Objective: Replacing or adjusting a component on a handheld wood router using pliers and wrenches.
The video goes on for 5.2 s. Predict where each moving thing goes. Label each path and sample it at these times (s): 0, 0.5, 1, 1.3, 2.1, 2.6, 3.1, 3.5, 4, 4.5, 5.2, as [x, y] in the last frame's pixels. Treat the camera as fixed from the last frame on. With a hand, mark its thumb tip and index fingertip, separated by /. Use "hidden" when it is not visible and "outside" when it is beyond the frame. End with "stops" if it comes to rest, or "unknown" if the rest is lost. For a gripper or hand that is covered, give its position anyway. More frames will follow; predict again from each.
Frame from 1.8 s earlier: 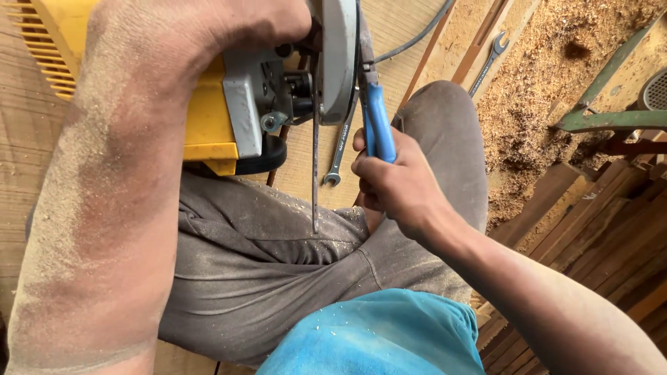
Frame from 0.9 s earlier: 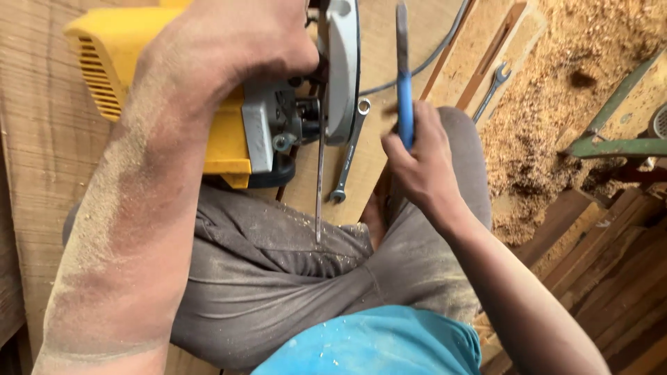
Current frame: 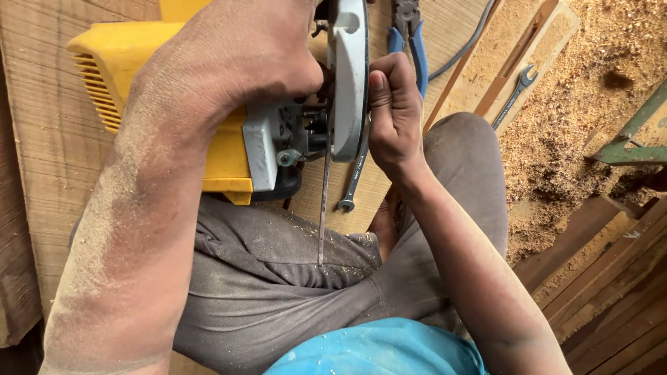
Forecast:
yellow wood router with round black base: [255, 109] [251, 113] [251, 119] [227, 137] [241, 124] [240, 120] [262, 113] [260, 135] [261, 145] [240, 144] [256, 130]
blue-handled pliers: [407, 33] [407, 33] [407, 33] [407, 33] [385, 150] [382, 128] [412, 136] [410, 157] [399, 171] [369, 173] [363, 162]
long thin dark metal wrench: [325, 182] [321, 185] [324, 189] [307, 204] [316, 195] [321, 179] [330, 180] [316, 196] [315, 201] [299, 202] [318, 187]
left hand: [306, 69]/[323, 14] [309, 79]/[337, 6] [310, 86]/[332, 15] [306, 88]/[327, 14] [316, 77]/[325, 6] [343, 79]/[342, 32] [342, 128]/[338, 105] [350, 120]/[341, 107] [321, 108]/[315, 109] [306, 98]/[304, 115] [316, 72]/[305, 81]
right hand: [372, 76]/[366, 88] [371, 83]/[363, 86] [366, 91]/[370, 92] [368, 86]/[402, 43] [403, 200]/[366, 160] [415, 192]/[371, 150] [443, 182]/[407, 150] [438, 185]/[408, 153] [396, 190]/[390, 185] [369, 210]/[351, 188] [350, 169]/[351, 156]

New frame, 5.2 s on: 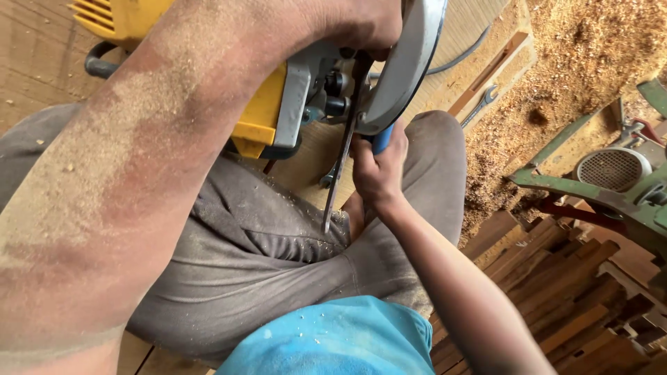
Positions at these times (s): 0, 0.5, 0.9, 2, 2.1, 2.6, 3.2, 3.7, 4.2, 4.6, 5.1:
yellow wood router with round black base: [292, 68] [279, 56] [316, 62] [281, 66] [281, 53] [254, 44] [306, 5] outside outside outside [287, 29]
blue-handled pliers: [382, 133] [406, 126] [450, 130] [436, 110] [430, 115] [377, 117] [440, 203] [417, 164] [412, 148] [431, 150] outside
long thin dark metal wrench: [344, 146] [335, 142] [355, 149] [336, 149] [338, 140] [317, 141] [344, 146] [321, 131] [298, 116] [281, 142] [148, 154]
left hand: [380, 21]/[366, 27] [380, 11]/[363, 31] [379, 53]/[373, 60] [375, 35]/[367, 28] [383, 20]/[371, 27] outside outside outside outside outside outside
right hand: [365, 139]/[370, 126] [408, 179]/[375, 138] [475, 170]/[464, 164] [453, 171]/[435, 133] [434, 178]/[423, 140] [366, 162]/[362, 118] [412, 239]/[414, 193] [389, 198]/[393, 168] [390, 182]/[391, 151] [398, 185]/[408, 153] [480, 42]/outside

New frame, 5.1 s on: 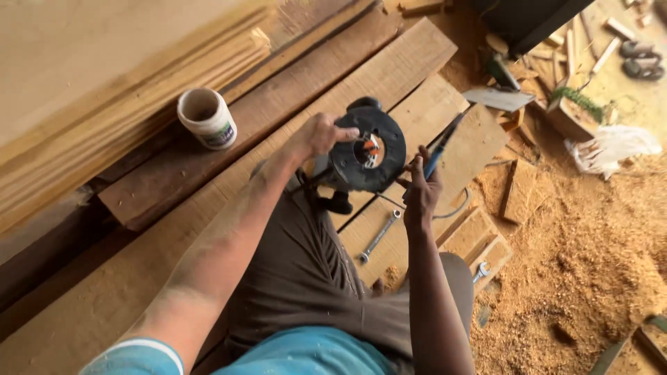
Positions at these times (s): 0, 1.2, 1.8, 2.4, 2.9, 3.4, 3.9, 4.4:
yellow wood router with round black base: [360, 152] [345, 126] [349, 120] stops
blue-handled pliers: [438, 151] [425, 137] [409, 113] [405, 101] stops
long thin dark metal wrench: [305, 184] [283, 151] hidden hidden hidden hidden hidden hidden
left hand: [357, 130]/[341, 132] [337, 118]/[320, 95] [320, 121]/[320, 97] [306, 153]/[309, 138] [300, 140]/[305, 130] [300, 146]/[316, 135] [303, 139]/[313, 130] [300, 142]/[308, 134]
right hand: [418, 159]/[420, 147] [400, 161]/[404, 145] [392, 141]/[395, 120] [383, 122]/[389, 107] stops

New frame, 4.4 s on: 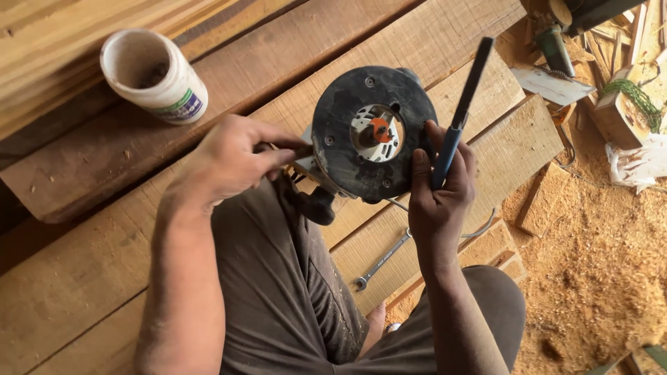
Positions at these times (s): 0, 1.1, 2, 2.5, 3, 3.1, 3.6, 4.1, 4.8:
yellow wood router with round black base: [368, 139] [367, 137] [367, 135] [365, 143] [371, 141] [372, 143] [378, 147] [381, 147] [385, 145]
blue-handled pliers: [457, 123] [456, 121] [457, 118] [443, 121] [412, 164] [412, 160] [408, 176] stops
left hand: [292, 158]/[305, 145] [300, 148]/[323, 135] [301, 149]/[319, 143] [338, 138]/[323, 153] [342, 143]/[325, 155] [346, 142]/[328, 151] [351, 149]/[329, 134] [353, 146]/[335, 145] [382, 155]/[319, 111]
right hand: [420, 153]/[432, 128] [420, 150]/[429, 125] [420, 148]/[428, 126] [421, 160]/[424, 132] [429, 225]/[432, 191] [423, 230]/[431, 195] [415, 236]/[421, 206] [413, 252]/[414, 190] [420, 229]/[429, 222]

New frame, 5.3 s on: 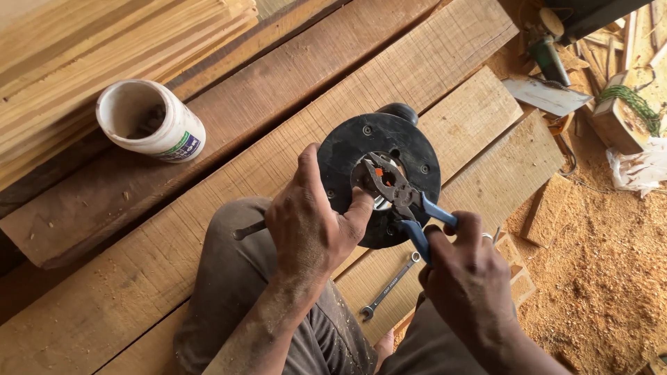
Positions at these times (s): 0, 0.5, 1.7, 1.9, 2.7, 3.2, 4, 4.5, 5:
yellow wood router with round black base: [375, 180] [379, 177] [367, 175] [362, 174] [372, 174] [380, 174] [369, 173] [371, 170] [373, 164]
blue-handled pliers: [404, 200] [419, 190] [458, 226] [459, 220] [454, 228] [455, 224] [480, 230] [484, 226] [486, 222]
left hand: [363, 186]/[314, 146] [368, 185]/[322, 140] [302, 168]/[320, 163] [296, 188]/[307, 164] [306, 206]/[322, 185] [317, 189]/[333, 175] [340, 175]/[334, 174] [295, 193]/[326, 171] [308, 177]/[321, 171]
right hand: [439, 261]/[443, 251] [457, 205]/[460, 196] [428, 265]/[430, 235] [427, 259]/[432, 228] [432, 273]/[435, 224] [430, 269]/[435, 220] [447, 277]/[457, 224] [448, 277]/[455, 220] [451, 277]/[457, 218]

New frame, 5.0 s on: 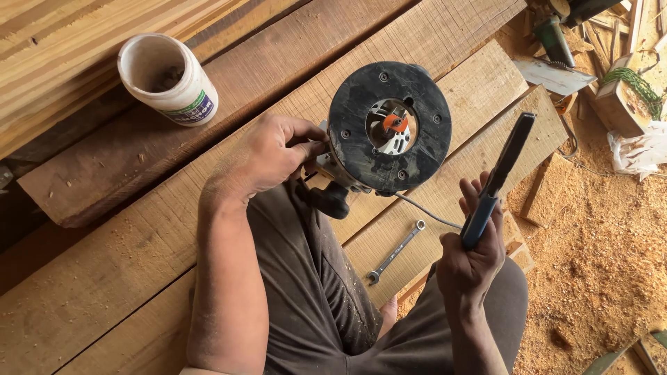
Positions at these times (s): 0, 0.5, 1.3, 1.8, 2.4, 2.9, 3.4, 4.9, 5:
blue-handled pliers: [492, 190] [459, 176] [464, 146] [437, 159] [416, 158] [417, 153] [433, 145] [436, 141] [442, 135]
left hand: [317, 145]/[330, 139] [318, 148]/[332, 138] [327, 138]/[318, 162] [353, 140]/[332, 157] [356, 139]/[337, 157] [352, 141]/[335, 155] [356, 142]/[333, 162] [355, 138]/[323, 165] [354, 137]/[327, 163]
right hand: [456, 245]/[464, 187] [449, 239]/[447, 184] [432, 184]/[431, 165] [453, 234]/[448, 200] [419, 235]/[438, 188] [440, 217]/[445, 190] [461, 196]/[469, 192] [454, 193]/[459, 189] [468, 173]/[472, 175]

